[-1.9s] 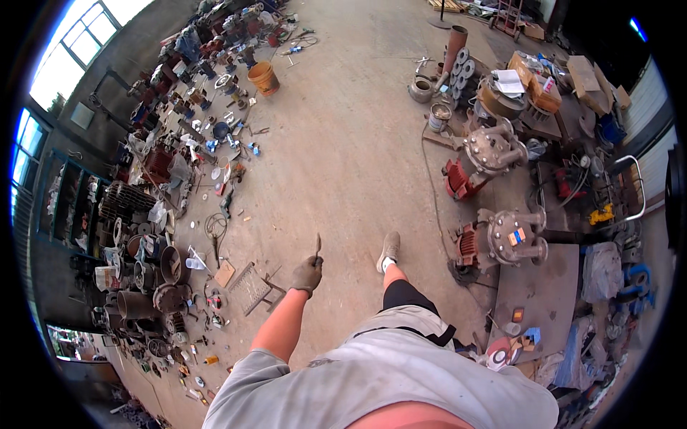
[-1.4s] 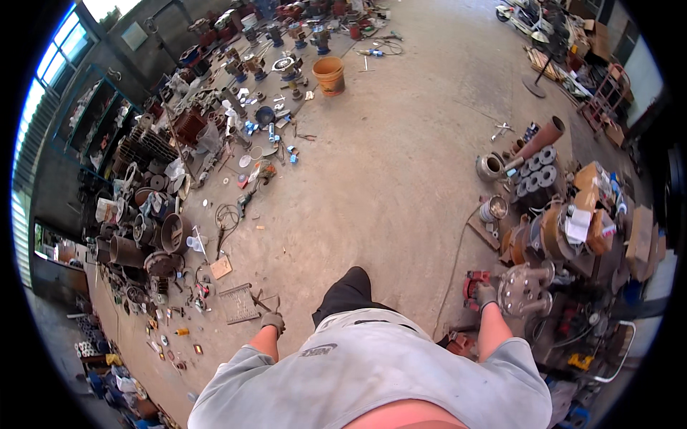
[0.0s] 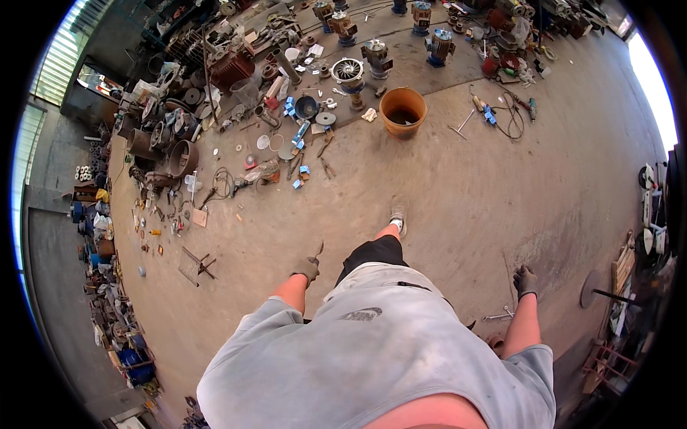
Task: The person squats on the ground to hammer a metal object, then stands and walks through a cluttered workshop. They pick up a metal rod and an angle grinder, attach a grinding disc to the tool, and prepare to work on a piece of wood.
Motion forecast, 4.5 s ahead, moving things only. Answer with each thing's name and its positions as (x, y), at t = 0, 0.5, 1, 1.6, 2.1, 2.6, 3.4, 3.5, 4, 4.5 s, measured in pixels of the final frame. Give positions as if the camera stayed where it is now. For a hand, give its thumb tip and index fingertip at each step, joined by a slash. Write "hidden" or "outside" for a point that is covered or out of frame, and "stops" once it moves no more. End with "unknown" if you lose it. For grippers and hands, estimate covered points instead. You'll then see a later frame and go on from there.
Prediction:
thin metal blade: (320, 249) (356, 183) (354, 185) (357, 181) (365, 160) (417, 155) (411, 156) (419, 156) (462, 157) (500, 158)
left hand: (318, 259)/(318, 263) (355, 194)/(354, 198) (354, 194)/(355, 199) (357, 188)/(359, 191) (365, 169)/(367, 173) (406, 159)/(406, 163) (401, 156)/(397, 159) (400, 153)/(395, 156) (435, 139)/(432, 143) (494, 164)/(490, 168)
right hand: (521, 264)/(520, 264) (500, 259)/(499, 260) (510, 214)/(509, 217) (505, 236)/(503, 241) (511, 239)/(509, 247) (507, 277)/(519, 287) (517, 268)/(522, 276) (527, 259)/(525, 265) (475, 292)/(468, 296) (449, 315)/(441, 318)

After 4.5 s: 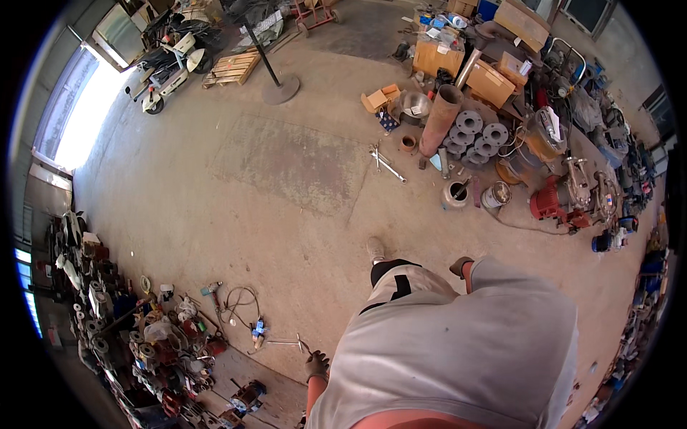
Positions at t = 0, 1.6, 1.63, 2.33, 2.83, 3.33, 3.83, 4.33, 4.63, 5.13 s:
thin metal blade: (307, 349) (315, 33) (319, 31) (307, 26) (342, 25) (336, 24) (349, 3) hidden hidden hidden
corded angle grinder: hidden (396, 55) (396, 55) (396, 55) (400, 56) (397, 52) (380, 7) outside outside outside
worn dark grinding disc: hidden hidden hidden hidden hidden hidden (380, 10) outside outside outside
small metal lock nut: hidden hidden hidden hidden hidden hidden (380, 10) outside outside outside
left hand: (318, 351)/(321, 348) (309, 34)/(306, 38) (313, 32)/(311, 36) (307, 24)/(307, 28) (343, 21)/(343, 25) (338, 21)/(338, 25) (351, 2)/(352, 7) outside outside outside
right hand: (454, 271)/(460, 271) (369, 55)/(370, 61) (370, 45)/(372, 51) (376, 38)/(393, 42) (392, 57)/(402, 61) (393, 55)/(398, 56) (380, 8)/(378, 11) outside outside outside

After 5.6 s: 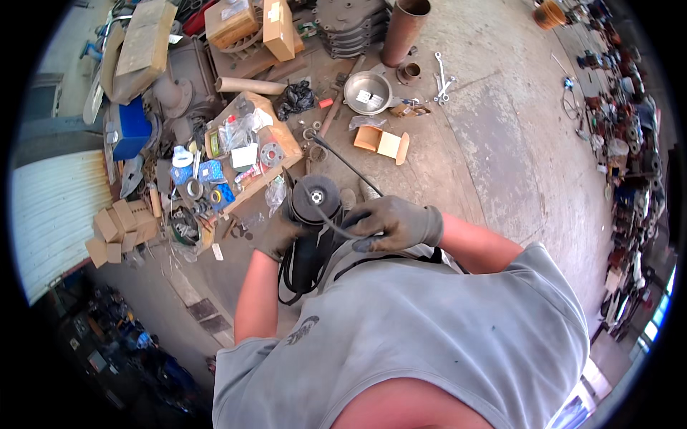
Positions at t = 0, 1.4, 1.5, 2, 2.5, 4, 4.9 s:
thin metal blade: (289, 178) (547, 61) (549, 42) outside hidden hidden hidden
corded angle grinder: (308, 241) (542, 96) (545, 75) outside outside hidden hidden
worn dark grinding disc: (317, 197) (554, 99) (558, 78) outside hidden hidden hidden
small metal lock nut: (317, 197) (554, 99) (559, 78) outside hidden hidden hidden
left hand: (321, 231)/(314, 197) (554, 71)/(554, 99) (555, 53)/(556, 79) outside unknown
right hand: (365, 242)/(350, 227) (639, 109)/(632, 109) (640, 102)/(636, 106) (629, 44)/(623, 42) (561, 4)/(559, 6) unknown

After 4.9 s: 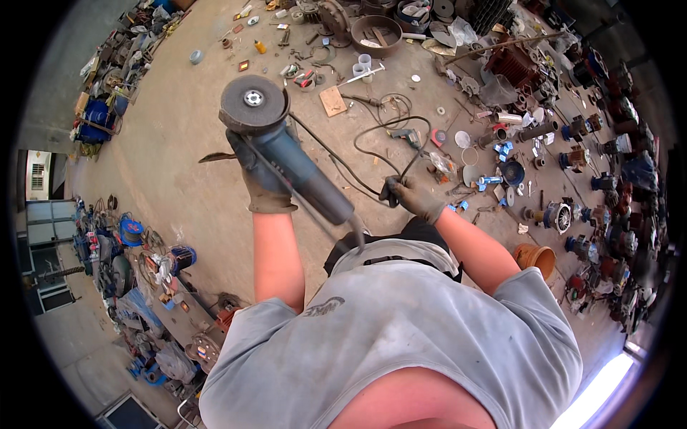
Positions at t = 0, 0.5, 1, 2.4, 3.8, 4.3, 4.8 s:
thin metal blade: (217, 158) (235, 161) (181, 185) hidden (355, 139) (357, 149) (369, 156)
corded angle grinder: (295, 166) (279, 203) (261, 173) (327, 154) (354, 210) (364, 216) (368, 220)
worn dark grinding disc: (253, 100) (286, 159) (237, 117) (301, 115) (367, 170) (379, 173) (390, 178)
small metal lock nut: (253, 98) (246, 106) (238, 114) (301, 115) hidden hidden hidden
left hand: (237, 137)/(274, 122) (272, 155)/(265, 153) (213, 146)/(213, 127) (330, 131)/(315, 115) (381, 202)/(371, 167) (390, 200)/(373, 174) (396, 204)/(383, 183)
right hand: (388, 174)/(384, 190) (456, 85)/(440, 87) (355, 172)/(360, 146) (337, 192)/(349, 162) (379, 133)/(378, 133) (387, 146)/(390, 146) (396, 150)/(399, 150)

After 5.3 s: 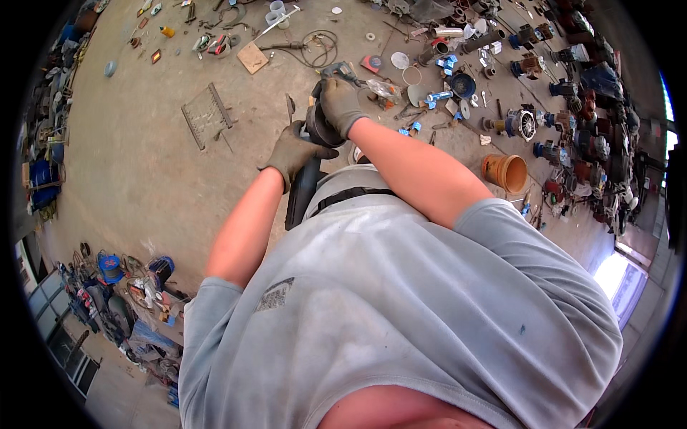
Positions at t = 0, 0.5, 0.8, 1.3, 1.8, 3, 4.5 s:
thin metal blade: (291, 107) (286, 92) (275, 93) (270, 101) (274, 98) (340, 66) (338, 13)
corded angle grinder: (308, 175) (293, 178) (286, 179) (281, 186) (275, 187) (354, 77) (349, 64)
worn dark grinding disc: (323, 121) (308, 118) (296, 118) (288, 127) (290, 128) (393, 77) (396, 69)
blue and orange labeled disc: (375, 61) (375, 61) (375, 61) (375, 61) (375, 61) (375, 61) (363, 23)
small metal lock nut: hidden (309, 117) (299, 116) (291, 126) (335, 110) hidden hidden
left hand: (332, 155)/(317, 131) (319, 160)/(318, 116) (312, 158)/(309, 115) (304, 168)/(301, 123) (299, 173)/(299, 125) (362, 82)/(356, 77) (370, 53)/(355, 34)
right hand: (320, 78)/(322, 87) (316, 115)/(314, 87) (319, 132)/(306, 107) (304, 143)/(292, 114) (340, 94)/(324, 94) (392, 83)/(395, 88) (381, 8)/(369, 8)

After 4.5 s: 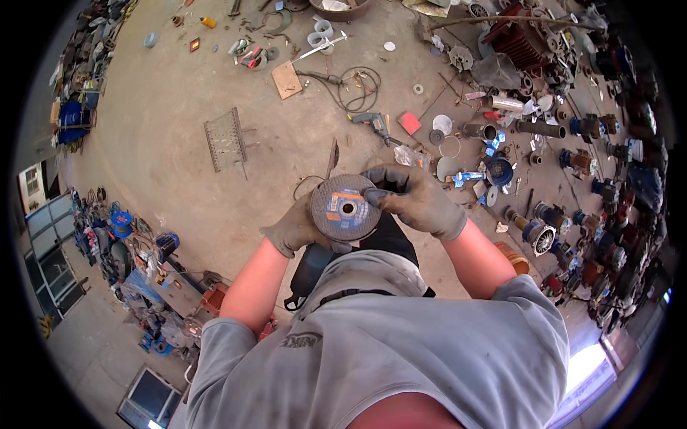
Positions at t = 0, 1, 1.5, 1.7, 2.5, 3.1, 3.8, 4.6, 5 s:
thin metal blade: (334, 157) (227, 312) (228, 315) (229, 313) (221, 309) (220, 308) (210, 291) (193, 300) (165, 309)
corded angle grinder: (317, 257) (258, 351) (259, 353) (259, 352) (254, 348) (251, 347) (248, 332) (230, 327) (209, 332)
blue and orange labeled disc: (348, 208) (259, 317) (257, 318) (259, 317) (254, 313) (252, 312) (247, 306) (245, 311) (218, 306)
small metal lock nut: hidden (256, 337) (248, 337) (250, 335) (241, 337) (236, 337) hidden hidden (213, 326)
left hand: (344, 249)/(349, 189) (267, 355)/(262, 322) (268, 353)/(260, 324) (269, 353)/(263, 323) (262, 352)/(258, 321) (261, 350)/(253, 318) (262, 333)/(235, 298) (251, 331)/(227, 316) (230, 334)/(197, 322)
right hand: (375, 195)/(366, 178) (265, 344)/(249, 331) (261, 342)/(245, 333) (261, 341)/(250, 330) (253, 346)/(246, 334) (246, 345)/(240, 335) (245, 335)/(242, 320) (243, 329)/(247, 316) (215, 336)/(224, 322)

